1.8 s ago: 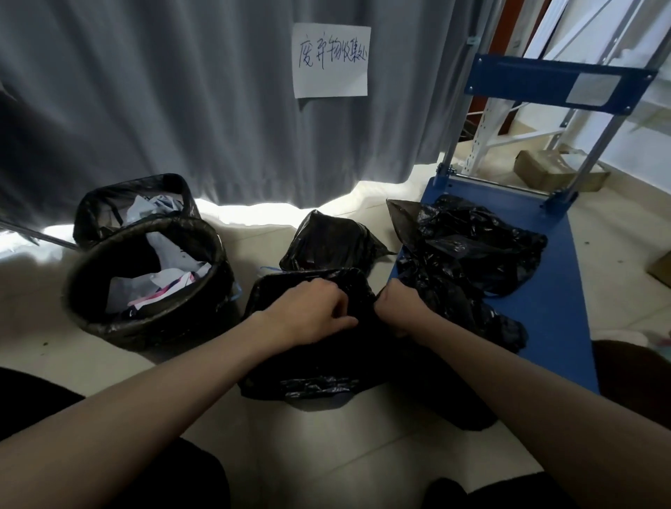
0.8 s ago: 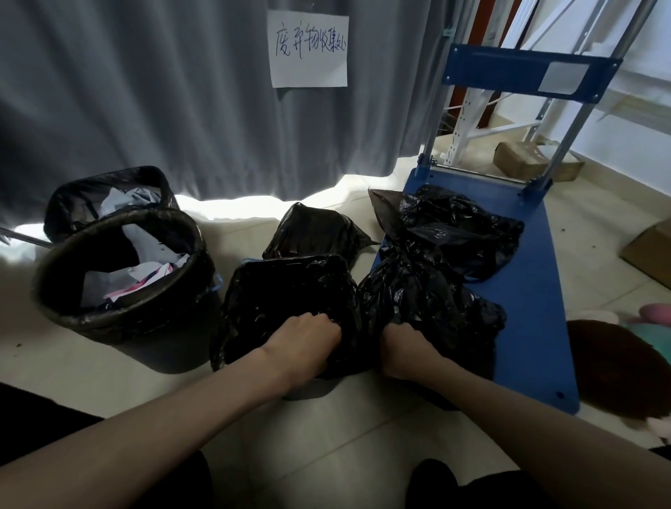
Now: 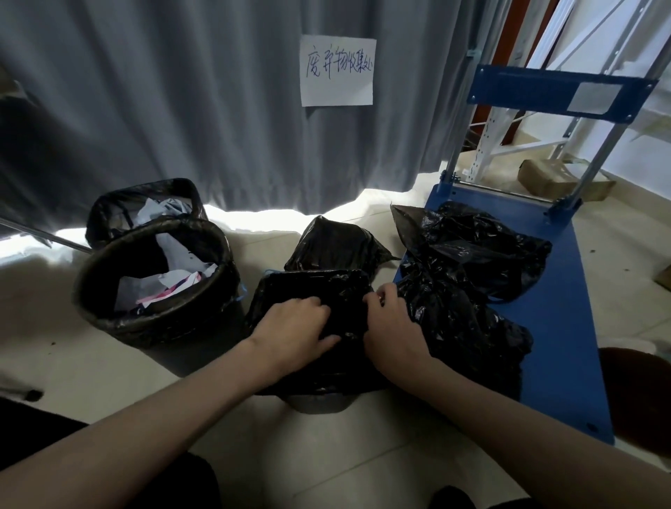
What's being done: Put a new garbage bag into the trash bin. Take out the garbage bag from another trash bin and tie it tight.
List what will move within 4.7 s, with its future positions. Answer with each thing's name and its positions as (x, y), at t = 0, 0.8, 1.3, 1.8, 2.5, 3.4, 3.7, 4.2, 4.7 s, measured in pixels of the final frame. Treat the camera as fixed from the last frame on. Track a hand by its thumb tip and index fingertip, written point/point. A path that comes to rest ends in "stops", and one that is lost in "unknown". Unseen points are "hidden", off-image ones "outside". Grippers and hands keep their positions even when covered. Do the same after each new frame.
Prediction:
square dark trash bin: (312, 348) (295, 355) (238, 395) (146, 438) outside outside stops
empty black garbage bag: (311, 331) (292, 342) (232, 382) (133, 425) outside outside stops
round gray trash bin: (163, 299) (163, 299) (163, 299) (163, 299) (163, 299) (163, 299) (169, 303) (172, 301) (215, 319)
black drawstring bag with paper waste: (155, 281) (155, 281) (155, 281) (155, 281) (155, 281) (155, 281) (157, 276) (162, 277) (209, 297)
left hand: (342, 335)/(323, 318) (243, 338)/(246, 322) (184, 368)/(189, 344) (106, 446)/(95, 418) (53, 455)/(1, 418) (7, 370)/outside (110, 302)/(82, 300) (130, 305)/(108, 296) (155, 307)/(148, 298)
right hand: (368, 329)/(368, 302) (361, 334)/(351, 291) (297, 347)/(283, 311) (225, 434)/(210, 339) (98, 477)/(107, 382) (46, 352)/(38, 339) (161, 278)/(157, 273) (199, 274)/(227, 264) (253, 285)/(274, 271)

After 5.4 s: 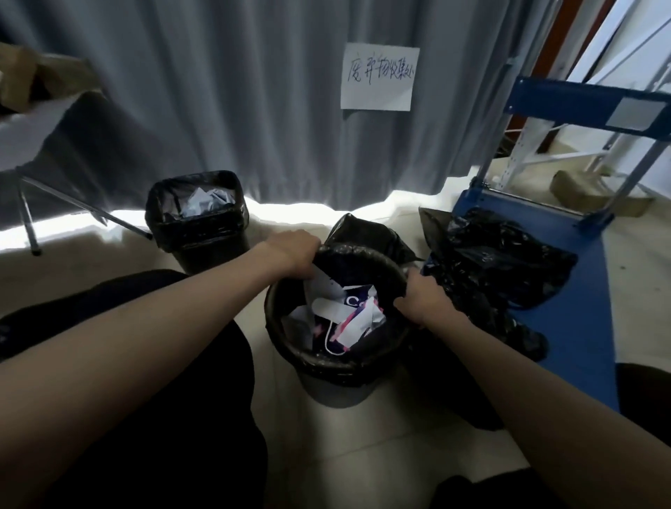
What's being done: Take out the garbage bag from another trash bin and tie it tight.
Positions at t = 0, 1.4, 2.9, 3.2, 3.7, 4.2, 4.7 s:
left hand: (314, 266)/(311, 254) (321, 253)/(308, 253) (328, 230)/(329, 220) (380, 249)/(379, 239) (352, 236)/(356, 236) (403, 303)/(385, 301) (388, 326)/(374, 332)
right hand: (397, 300)/(408, 284) (364, 252)/(369, 249) (412, 255)/(412, 253) (400, 259)/(401, 258) (422, 285)/(422, 281) (418, 281)/(421, 284) (396, 308)/(407, 290)

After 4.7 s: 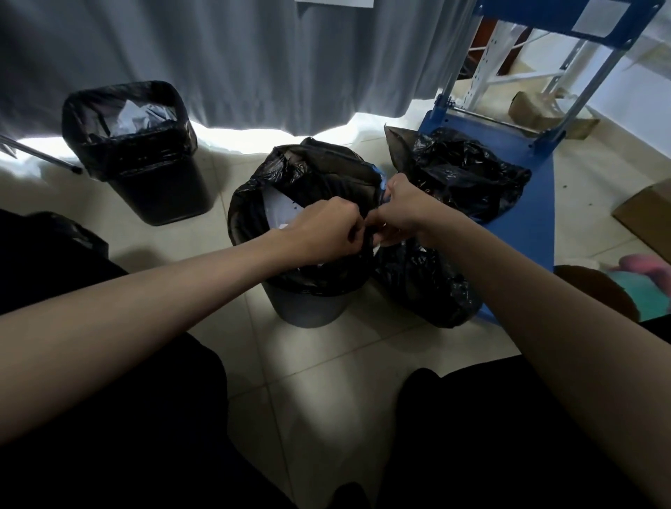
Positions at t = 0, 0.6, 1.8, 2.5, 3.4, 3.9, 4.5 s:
left hand: (361, 234)/(347, 242) (345, 224)/(353, 203) (266, 226)/(266, 214) (236, 197)/(233, 200) (232, 177)/(226, 177) (242, 181)/(233, 183) (236, 166)/(233, 150)
right hand: (368, 217)/(379, 199) (397, 187)/(400, 172) (348, 223)/(358, 227) (348, 259)/(379, 252) (331, 244)/(344, 234) (346, 179)/(346, 169) (352, 179)/(366, 169)

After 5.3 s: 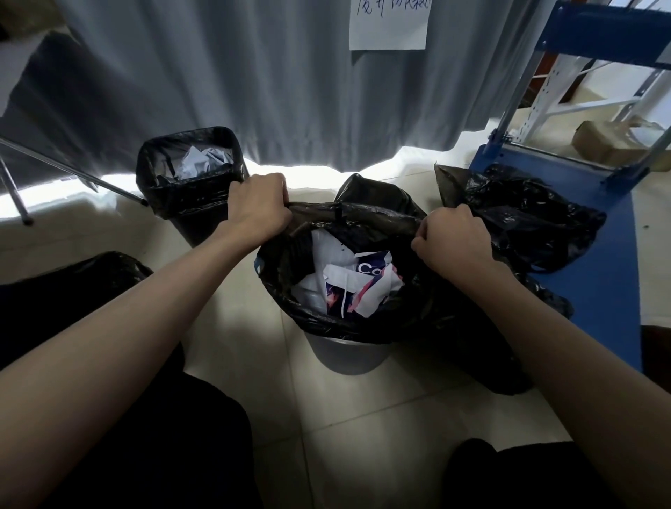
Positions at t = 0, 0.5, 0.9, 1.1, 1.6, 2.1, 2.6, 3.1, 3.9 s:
left hand: (277, 208)/(283, 198) (280, 209)/(284, 192) (389, 244)/(399, 205) (422, 235)/(426, 220) (356, 208)/(359, 213) (426, 207)/(416, 199) (373, 141)/(366, 145) (416, 161)/(408, 157) (359, 227)/(357, 218)
right hand: (422, 231)/(424, 232) (435, 229)/(436, 209) (455, 241)/(460, 239) (456, 237)/(457, 239) (444, 203)/(445, 204) (415, 214)/(435, 211) (421, 260)/(434, 260) (388, 200)/(386, 206) (413, 187)/(404, 203)

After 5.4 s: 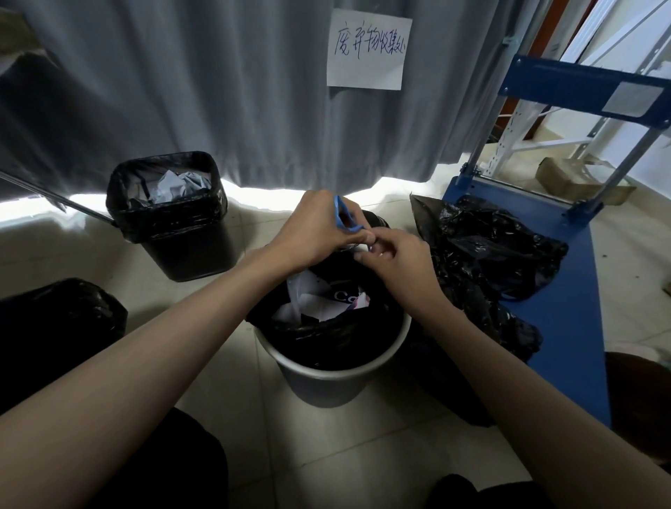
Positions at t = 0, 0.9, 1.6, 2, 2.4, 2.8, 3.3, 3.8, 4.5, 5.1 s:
black drawstring bag with paper waste: (327, 310) (330, 312) (326, 308) (329, 310) (317, 305) (325, 306) (323, 318) (320, 316) (315, 320) (321, 317)
left hand: (370, 237)/(366, 237) (356, 258)/(349, 258) (367, 252)/(362, 248) (363, 250)/(357, 244) (332, 252)/(330, 245) (249, 346)/(266, 314) (264, 282)/(261, 283) (262, 278)/(258, 276) (249, 215)/(246, 213) (286, 278)/(286, 269)
right hand: (357, 254)/(357, 251) (378, 255)/(378, 257) (361, 243)/(379, 246) (371, 279)/(377, 277) (346, 255)/(351, 264) (365, 261)/(375, 277) (263, 306)/(276, 302) (258, 290)/(274, 294) (256, 282)/(268, 270) (305, 234)/(291, 259)

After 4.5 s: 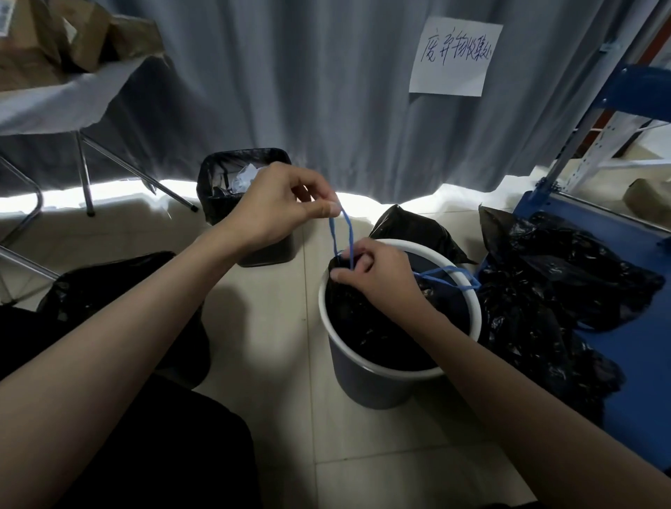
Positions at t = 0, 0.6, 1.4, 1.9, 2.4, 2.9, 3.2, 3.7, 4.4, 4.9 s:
black drawstring bag with paper waste: (388, 317) (390, 316) (397, 313) (392, 313) (393, 311) (396, 313) (400, 313) (405, 309) (398, 309) (400, 309)
left hand: (340, 209)/(338, 207) (358, 274)/(358, 265) (391, 278)/(380, 260) (373, 254)/(368, 253) (383, 230)/(380, 227) (377, 271)/(375, 263) (386, 265)/(387, 246) (395, 260)/(384, 262) (388, 268)/(381, 267) (391, 256)/(374, 258)
right hand: (333, 273)/(344, 264) (385, 234)/(370, 255) (394, 211)/(382, 234) (364, 285)/(377, 287) (362, 250)/(364, 237) (402, 229)/(385, 253) (414, 226)/(399, 243) (454, 196)/(441, 237) (416, 251)/(415, 265) (431, 232)/(420, 241)

